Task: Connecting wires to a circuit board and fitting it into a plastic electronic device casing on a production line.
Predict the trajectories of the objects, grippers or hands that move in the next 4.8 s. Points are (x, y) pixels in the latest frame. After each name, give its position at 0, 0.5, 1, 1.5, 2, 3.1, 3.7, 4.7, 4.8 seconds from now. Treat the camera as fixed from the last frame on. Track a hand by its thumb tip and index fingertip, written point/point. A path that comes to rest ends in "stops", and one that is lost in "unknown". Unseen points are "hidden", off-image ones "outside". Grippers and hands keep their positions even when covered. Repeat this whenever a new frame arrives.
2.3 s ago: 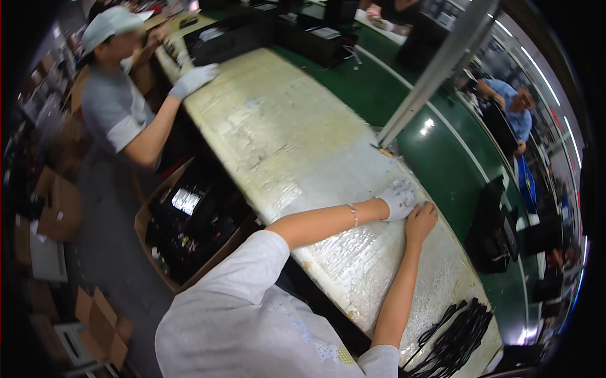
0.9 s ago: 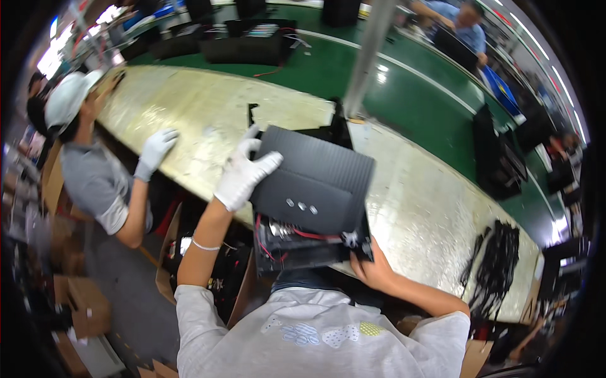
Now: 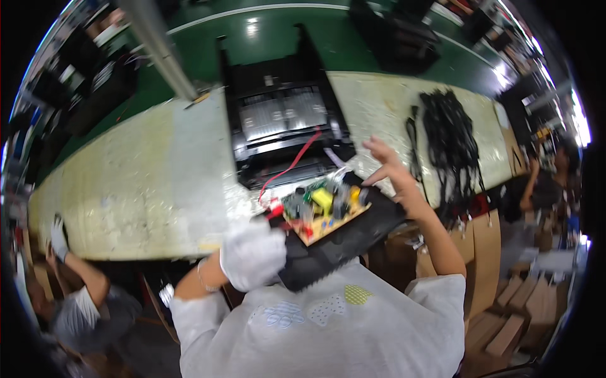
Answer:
black ribbed cover with circuit board: (327, 222) (310, 223) (312, 223) (312, 223) (312, 223) (327, 222) (313, 225) stops
black power cord: (414, 142) (417, 132) (383, 148) (327, 155) (337, 139) (327, 137) (321, 132) stops
left hand: (268, 265)/(271, 257) (278, 271)/(275, 244) (392, 126)/(393, 96) outside unknown
right hand: (370, 197)/(367, 176) (434, 156)/(437, 156) (433, 164)/(404, 150) (352, 195)/(342, 197) (337, 194)/(334, 191) (379, 92)/(375, 88) (357, 171)/(356, 170) (345, 189)/(341, 184) (345, 188)/(340, 183)

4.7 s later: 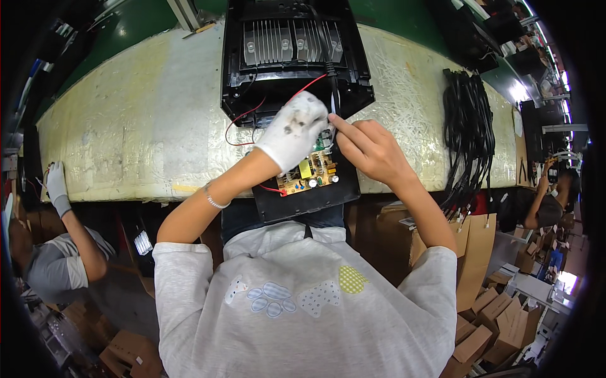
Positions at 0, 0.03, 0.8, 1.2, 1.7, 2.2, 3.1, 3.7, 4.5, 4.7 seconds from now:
black ribbed cover with circuit board: (308, 178) (308, 178) (308, 178) (308, 178) (308, 178) (308, 178) (309, 175) (313, 186) (312, 160) (313, 157)
left hand: (325, 127)/(322, 123) (323, 130)/(321, 125) (333, 143)/(354, 127) (329, 144)/(350, 127) (340, 135)/(355, 127) (353, 135)/(329, 121) (276, 223)/(286, 212) (291, 190)/(272, 163) (286, 158)/(276, 139) (291, 158)/(277, 138)
right hand: (350, 144)/(346, 137) (349, 143)/(345, 136) (356, 138)/(358, 130) (356, 137)/(357, 130) (358, 138)/(361, 134) (357, 139)/(356, 138) (285, 132)/(242, 136) (296, 155)/(294, 127) (305, 134)/(295, 123) (312, 132)/(298, 124)

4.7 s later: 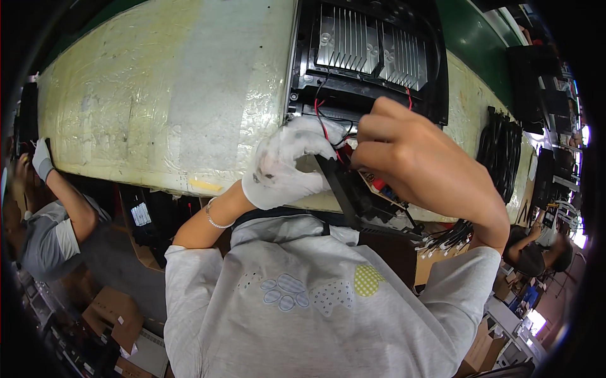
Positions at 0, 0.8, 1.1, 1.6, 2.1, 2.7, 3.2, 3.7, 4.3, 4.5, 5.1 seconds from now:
black plastic casing with metal heat sink: (369, 55) (369, 55) (369, 55) (369, 55) (369, 55) (369, 55) (369, 55) (373, 50) outside outside outside
black ribbed cover with circuit board: (367, 194) (362, 196) (360, 196) (359, 190) (360, 191) (366, 192) (384, 219) (457, 90) outside outside outside
left hand: (336, 179)/(329, 158) (334, 179)/(324, 154) (331, 175)/(329, 147) (330, 170)/(332, 143) (333, 175)/(335, 152) (332, 181)/(333, 162) (321, 194)/(324, 181) (336, 130)/(333, 34) outside outside (398, 74)/(393, 33)
right hand: (373, 166)/(364, 157) (358, 158)/(348, 144) (362, 157)/(353, 145) (364, 162)/(354, 147) (369, 165)/(357, 150) (378, 144)/(366, 129) (413, 238)/(450, 226) (443, 43)/(449, 28) (412, 34)/(412, 22) (406, 3)/(411, 4) (432, 79)/(429, 69)

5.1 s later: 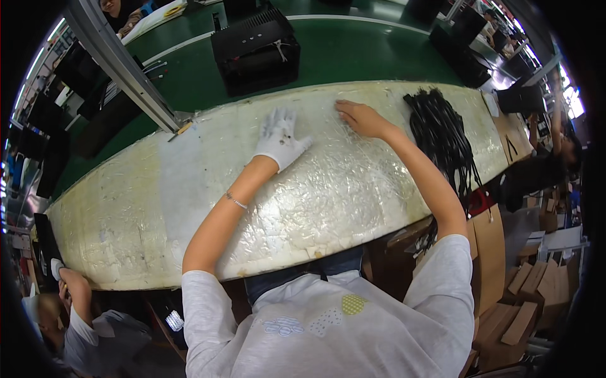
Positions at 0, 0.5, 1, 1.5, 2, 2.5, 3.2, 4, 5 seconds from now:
left hand: (308, 135)/(289, 105) (357, 157)/(346, 118) (360, 131)/(347, 113) (360, 132)/(361, 120) (212, 61)/(283, 40) (252, 142)/(240, 126) (254, 144)/(247, 128) (255, 144)/(248, 129) (260, 144)/(251, 128)
right hand: (342, 116)/(338, 109) (404, 171)/(413, 138) (380, 191)/(403, 145) (380, 147)/(393, 110) (316, 146)/(321, 123) (263, 146)/(263, 131) (263, 146)/(263, 131) (263, 147)/(264, 131) (263, 143)/(263, 123)

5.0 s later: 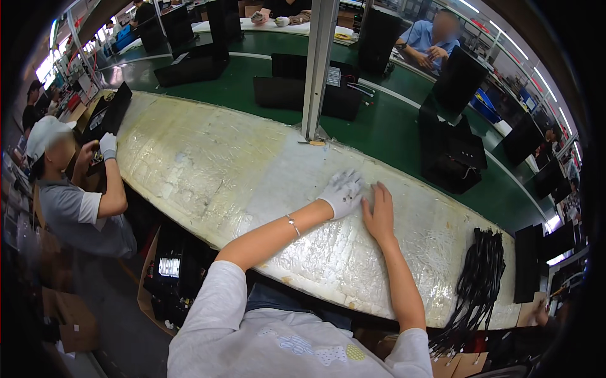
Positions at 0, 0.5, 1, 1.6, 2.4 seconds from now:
black plastic casing with metal heat sink: (303, 87) (303, 87) (289, 73) (264, 61) (277, 66)
left hand: (360, 198)/(360, 181) (372, 219)/(376, 202) (380, 225)/(383, 207) (376, 234)/(380, 223) (376, 230)/(382, 217)
right hand: (365, 199)/(374, 185) (387, 107)/(381, 112) (373, 93)/(363, 91) (316, 67)/(309, 67) (340, 142)/(354, 134)

